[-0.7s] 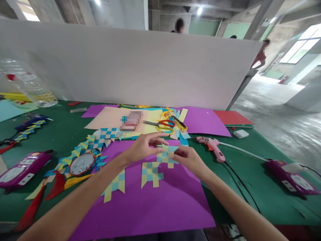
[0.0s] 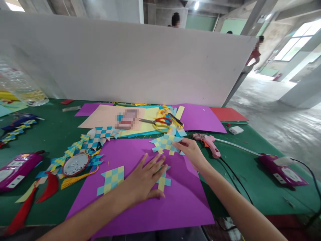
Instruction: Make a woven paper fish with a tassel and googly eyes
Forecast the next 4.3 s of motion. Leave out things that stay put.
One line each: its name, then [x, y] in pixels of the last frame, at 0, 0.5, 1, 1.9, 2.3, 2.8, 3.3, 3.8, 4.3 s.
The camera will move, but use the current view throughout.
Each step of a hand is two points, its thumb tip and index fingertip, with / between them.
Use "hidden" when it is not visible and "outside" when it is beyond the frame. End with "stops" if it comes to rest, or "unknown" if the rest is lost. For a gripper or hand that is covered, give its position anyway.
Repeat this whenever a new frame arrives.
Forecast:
pink hot glue gun: [209, 142] [209, 142] [209, 142] [209, 142] [207, 139] [208, 134] [180, 146] [177, 146] [177, 147]
blue and yellow woven paper piece: [161, 178] [165, 174] [170, 182] [167, 186] stops
blue and yellow woven paper piece: [167, 143] [165, 145] [161, 147] [163, 148] [164, 154] [160, 150] [161, 153] stops
left hand: [164, 195]/[168, 166] [169, 211]/[180, 186] [167, 187]/[173, 181] [162, 154]/[164, 143] [162, 155]/[166, 143] [158, 146]/[160, 139] [158, 151]/[161, 145] stops
right hand: [173, 142]/[176, 149] [170, 144]/[170, 143] [172, 144]/[169, 146] [202, 146]/[213, 150] [206, 142]/[213, 147] [207, 141]/[213, 142] [186, 155]/[189, 148] [182, 154]/[185, 146] [182, 156]/[185, 148]

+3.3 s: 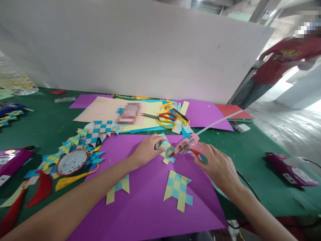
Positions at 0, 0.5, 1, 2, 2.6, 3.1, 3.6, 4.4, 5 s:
pink hot glue gun: [189, 143] [185, 143] [185, 144] [188, 146] [191, 148] [189, 146] [184, 144] [210, 140] [211, 142]
right hand: [196, 153]/[199, 145] [192, 152]/[195, 143] [193, 155]/[195, 146] [198, 157]/[199, 148] [202, 160]/[202, 151] [198, 156]/[201, 147] [194, 153]/[195, 144] [214, 148]/[218, 146] [212, 147]/[221, 148]

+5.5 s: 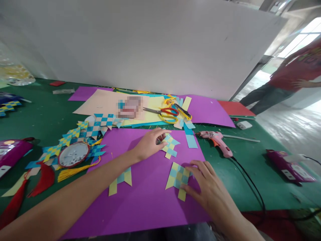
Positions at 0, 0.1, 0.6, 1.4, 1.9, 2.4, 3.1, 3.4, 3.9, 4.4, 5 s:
blue and yellow woven paper piece: [179, 179] [179, 182] [175, 166] [177, 165] [178, 169] [178, 170] [175, 174] [172, 175] [167, 174] [168, 174] [172, 176]
blue and yellow woven paper piece: [170, 145] [170, 144] [171, 145] [173, 145] [176, 147] [176, 148] [174, 151] [171, 153] [171, 155] stops
left hand: [167, 142]/[171, 133] [167, 142]/[171, 133] [168, 145]/[168, 139] [171, 145]/[170, 137] [173, 147]/[172, 139] [174, 148]/[173, 139] [172, 154]/[176, 141] [170, 154]/[176, 142] [169, 157]/[173, 156] [170, 160]/[174, 156] [171, 163]/[174, 156]
right hand: [182, 182]/[184, 171] [185, 177]/[186, 175] [183, 161]/[183, 162] [178, 156]/[182, 150] [174, 156]/[180, 163] [174, 156]/[180, 163] [204, 144]/[201, 142] [244, 148]/[247, 142] [174, 186]/[167, 175] [176, 185]/[169, 174] [191, 179]/[185, 166]

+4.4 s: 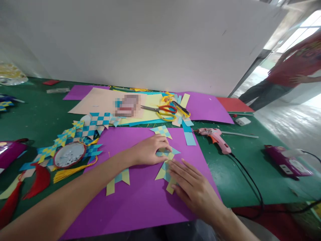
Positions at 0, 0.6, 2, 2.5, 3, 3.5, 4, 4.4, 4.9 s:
pink hot glue gun: [215, 137] [215, 137] [215, 137] [215, 137] [215, 137] [213, 133] [214, 133] [214, 133] [201, 130]
blue and yellow woven paper piece: [166, 173] [171, 174] [170, 176] [164, 146] [163, 142] [163, 142] [167, 142] [169, 143] [166, 143]
blue and yellow woven paper piece: [169, 153] [169, 155] [164, 154] [160, 130] stops
blue and yellow woven paper piece: [161, 132] [161, 132] [155, 119] [142, 112] [151, 128] [144, 161] stops
left hand: [168, 158]/[172, 154] [169, 161]/[172, 154] [155, 123]/[153, 116] [147, 117]/[143, 111] [151, 137]/[159, 119] [155, 142]/[151, 143] [161, 147]/[165, 147] [162, 148]/[176, 142] [160, 142]/[163, 142]
right hand: [175, 184]/[167, 173] [190, 177]/[183, 164] [168, 155]/[169, 150] [167, 129]/[166, 124] [208, 133]/[213, 128] [210, 142]/[220, 143] [210, 141]/[219, 142] [210, 141]/[219, 141] [202, 141]/[209, 135]

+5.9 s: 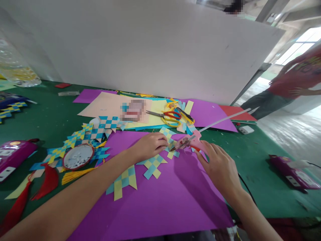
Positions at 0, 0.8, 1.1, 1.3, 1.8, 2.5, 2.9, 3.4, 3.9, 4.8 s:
pink hot glue gun: [190, 141] [191, 144] [192, 143] [193, 144] [196, 143] [198, 143] [194, 141] [191, 142] [206, 136] [229, 147]
right hand: [197, 151]/[200, 143] [200, 156]/[200, 146] [202, 155]/[203, 145] [202, 155]/[203, 145] [203, 154]/[205, 145] [205, 155]/[208, 145] [201, 151]/[203, 142] [198, 152]/[200, 143] [206, 147]/[213, 140] [212, 154]/[218, 147]

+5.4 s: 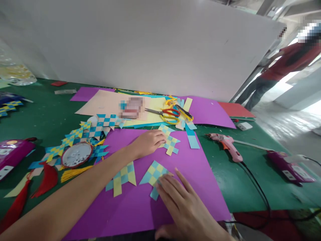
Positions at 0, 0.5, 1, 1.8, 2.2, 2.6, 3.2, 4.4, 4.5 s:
blue and yellow woven paper piece: [155, 175] [176, 175] [175, 152] [173, 156] [169, 157] stops
right hand: [153, 236]/[156, 188] [194, 179]/[185, 179] [182, 161]/[180, 165] [181, 168]/[177, 168] [169, 168]/[168, 152] [168, 173]/[166, 157] [169, 169]/[167, 157] [166, 166]/[166, 153] [166, 166]/[166, 153]

